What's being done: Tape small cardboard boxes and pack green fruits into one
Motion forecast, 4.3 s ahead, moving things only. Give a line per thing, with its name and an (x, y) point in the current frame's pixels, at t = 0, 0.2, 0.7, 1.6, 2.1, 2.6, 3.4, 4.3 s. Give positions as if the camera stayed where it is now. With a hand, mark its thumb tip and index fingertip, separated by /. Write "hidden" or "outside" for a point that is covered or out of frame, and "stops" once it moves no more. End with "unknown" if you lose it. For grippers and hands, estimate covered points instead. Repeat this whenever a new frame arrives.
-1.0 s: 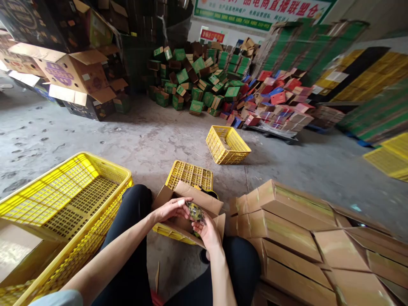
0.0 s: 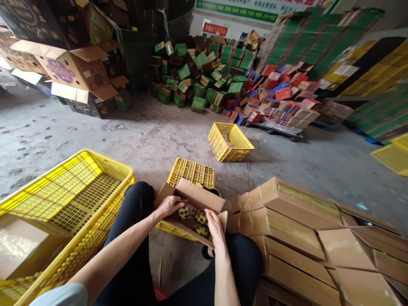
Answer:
green fruit in dotted wrapper: (184, 211) (180, 208) (177, 215) stops
green fruit in dotted wrapper: (200, 218) (197, 215) (196, 208) (196, 211) (192, 211) (194, 211) (196, 208) (192, 205)
left hand: (185, 205)/(179, 207) (181, 213)/(179, 212) (186, 208)/(188, 200) (192, 219)/(199, 209) (191, 218)/(196, 207) (191, 207)/(195, 206) (191, 211)/(194, 199) (190, 210)/(192, 198)
right hand: (206, 209)/(204, 209) (200, 215)/(197, 219) (200, 212)/(196, 214) (204, 208)/(207, 197) (201, 209)/(200, 205) (204, 208)/(203, 207) (207, 208)/(206, 207) (203, 209)/(201, 207)

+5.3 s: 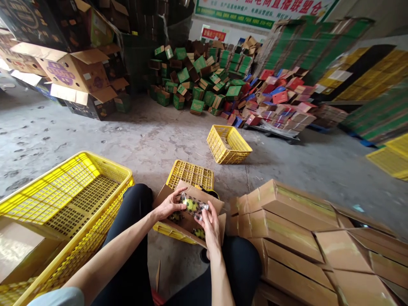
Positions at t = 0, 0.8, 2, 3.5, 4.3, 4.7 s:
green fruit in dotted wrapper: (193, 205) (192, 206) (191, 206) (193, 209) (189, 208) (192, 214)
left hand: (186, 207)/(187, 187) (187, 210)/(189, 196) (187, 213)/(192, 194) (189, 214)/(192, 202) (188, 203)/(194, 204) (191, 217)/(196, 210)
right hand: (206, 208)/(209, 200) (200, 211)/(201, 203) (198, 213)/(204, 200) (198, 212)/(197, 207) (200, 210)/(201, 202) (200, 211)/(198, 209)

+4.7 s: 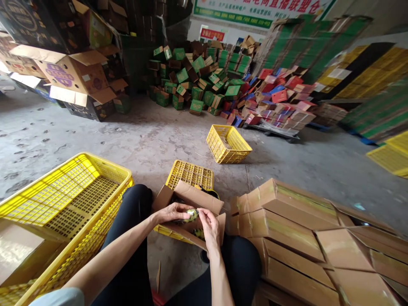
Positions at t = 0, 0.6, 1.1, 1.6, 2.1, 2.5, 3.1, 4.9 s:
green fruit in dotted wrapper: (200, 233) (200, 233) (198, 227) (196, 219) (194, 210) stops
left hand: (190, 217)/(195, 210) (188, 210)/(193, 205) (188, 212)/(187, 202) (184, 216)/(184, 205) (188, 216)/(193, 200) (189, 215)/(193, 205) (189, 212)/(191, 203) (186, 200)/(189, 201)
right hand: (200, 210)/(197, 209) (205, 211)/(203, 209) (194, 224)/(191, 220) (197, 227)/(194, 229) (208, 211)/(205, 210) (205, 209)/(205, 203) (204, 209)/(202, 208) (203, 210)/(200, 207)

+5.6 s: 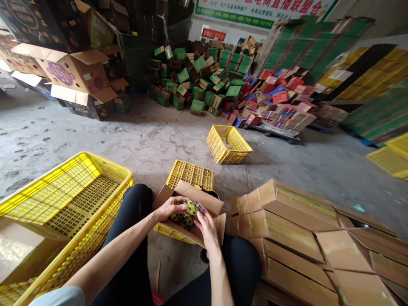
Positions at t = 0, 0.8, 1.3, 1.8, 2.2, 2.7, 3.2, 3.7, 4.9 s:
left hand: (188, 207)/(190, 201) (187, 208)/(188, 190) (188, 215)/(193, 199) (188, 208)/(192, 203) (188, 204)/(191, 206) (186, 201)/(191, 203) (188, 207)/(191, 199) (187, 208)/(189, 194) (188, 207)/(189, 203)

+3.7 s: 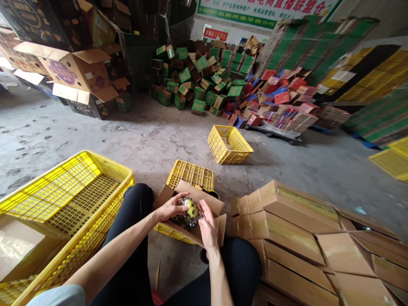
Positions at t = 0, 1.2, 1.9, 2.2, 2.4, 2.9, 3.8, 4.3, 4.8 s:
green fruit in dotted wrapper: (192, 210) (193, 208) (195, 207) (192, 211) (193, 212) (192, 212) (201, 216) (200, 228) hidden
left hand: (188, 208)/(190, 194) (188, 207)/(189, 203) (188, 203)/(192, 199) (189, 208)/(192, 205) (189, 207)/(191, 206) (188, 203)/(188, 208) (187, 200)/(187, 199) (183, 196)/(183, 193) (185, 197)/(184, 206)
right hand: (199, 213)/(202, 199) (199, 210)/(204, 199) (202, 210)/(200, 208) (201, 208)/(196, 215) (202, 208)/(197, 215) (202, 209)/(196, 214) (199, 218)/(202, 209) (204, 220)/(203, 211) (181, 212)/(183, 210)

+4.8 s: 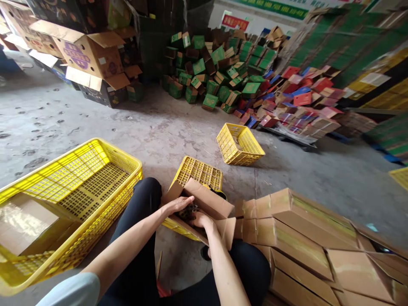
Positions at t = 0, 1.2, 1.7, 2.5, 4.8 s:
green fruit in dotted wrapper: hidden (202, 214) (209, 232) (199, 220) (214, 234)
left hand: (194, 197)/(192, 205) (195, 216)/(195, 214) (184, 187)/(188, 182) (178, 189)/(181, 179) (195, 226)/(194, 225)
right hand: (188, 211)/(190, 209) (201, 222)/(197, 216) (229, 218)/(224, 212) (200, 227)/(201, 216) (215, 223)/(208, 213)

